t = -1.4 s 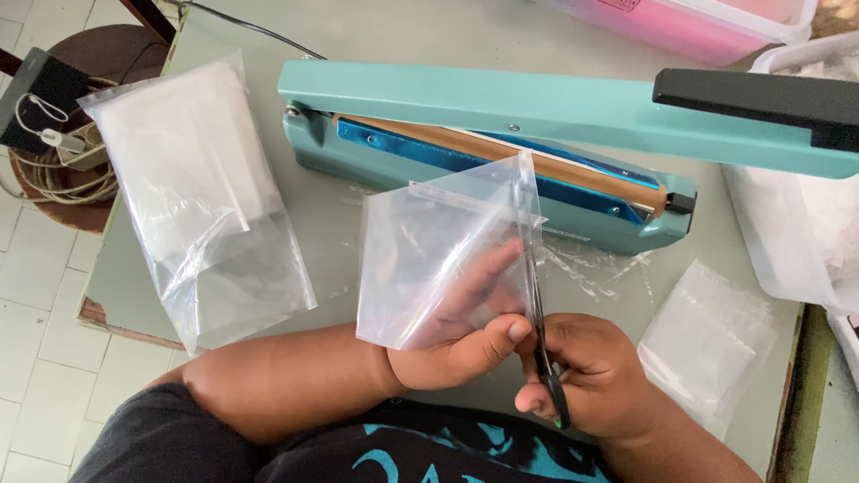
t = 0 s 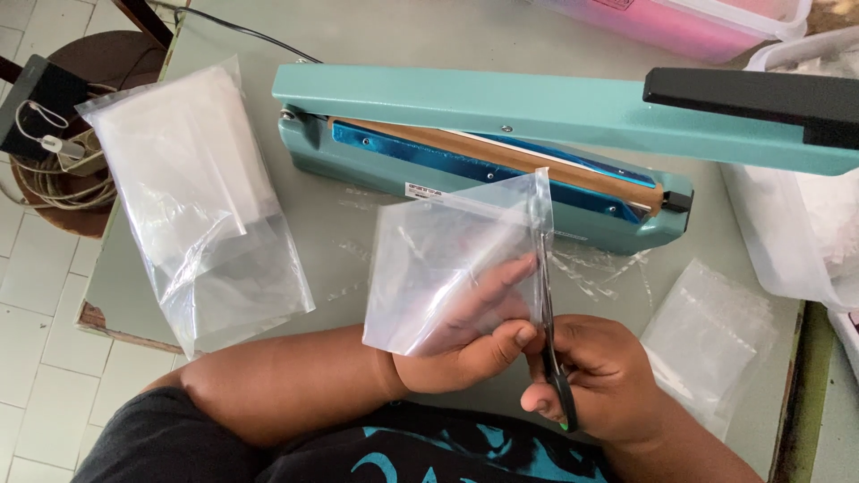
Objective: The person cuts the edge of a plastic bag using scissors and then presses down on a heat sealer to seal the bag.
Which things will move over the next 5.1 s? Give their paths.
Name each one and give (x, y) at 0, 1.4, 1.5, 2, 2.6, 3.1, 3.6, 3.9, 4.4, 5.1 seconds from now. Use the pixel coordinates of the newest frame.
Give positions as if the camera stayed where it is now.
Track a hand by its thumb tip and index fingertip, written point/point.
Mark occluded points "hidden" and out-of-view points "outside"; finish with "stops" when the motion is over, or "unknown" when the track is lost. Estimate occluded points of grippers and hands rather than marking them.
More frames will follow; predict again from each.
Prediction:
black-handled scissors: (549, 341) (567, 336) (567, 336) (576, 339) (621, 351) (574, 334) (571, 336) (569, 336) (566, 339) (563, 340)
small clear plastic bag: (459, 264) (471, 271) (471, 272) (461, 287) (468, 293) (480, 333) (495, 337) (494, 339) (494, 346) (506, 349)
left hand: (522, 335)/(536, 264) (529, 322)/(547, 269) (529, 321)/(549, 272) (522, 316)/(549, 276) (457, 222)/(486, 206) (502, 282)/(491, 292) (500, 282)/(476, 295) (499, 284)/(475, 297) (500, 285)/(473, 296) (497, 290)/(462, 297)
right hand: (523, 397)/(547, 384) (543, 393)/(542, 361) (545, 394)/(544, 354) (550, 393)/(551, 354) (597, 403)/(591, 357) (569, 391)/(568, 345) (561, 386)/(576, 361) (562, 388)/(566, 349) (560, 396)/(560, 349) (556, 398)/(564, 361)

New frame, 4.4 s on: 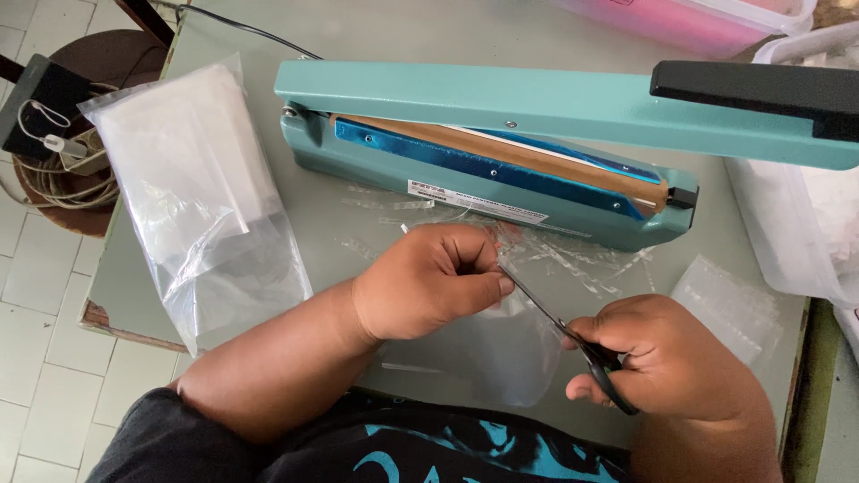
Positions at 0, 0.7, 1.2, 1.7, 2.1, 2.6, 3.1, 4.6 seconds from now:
black-handled scissors: (572, 335) (568, 337) (566, 337) (559, 344) (572, 344) (586, 361) (669, 270) (559, 321)
small clear plastic bag: (499, 342) (512, 346) (511, 349) (514, 363) (536, 393) (495, 375) (482, 413) (529, 339)
left hand: (505, 281)/(478, 293) (503, 287)/(467, 293) (508, 289)/(473, 299) (512, 303)/(481, 308) (520, 310)/(507, 321) (501, 267)/(510, 285) (529, 323)/(524, 337) (495, 255)/(512, 254)
right hand: (566, 393)/(565, 345) (561, 395)/(570, 357) (584, 377)/(557, 352) (555, 410)/(551, 362) (591, 410)/(548, 365) (605, 426)/(561, 367) (579, 337)/(600, 289) (550, 334)/(557, 297)

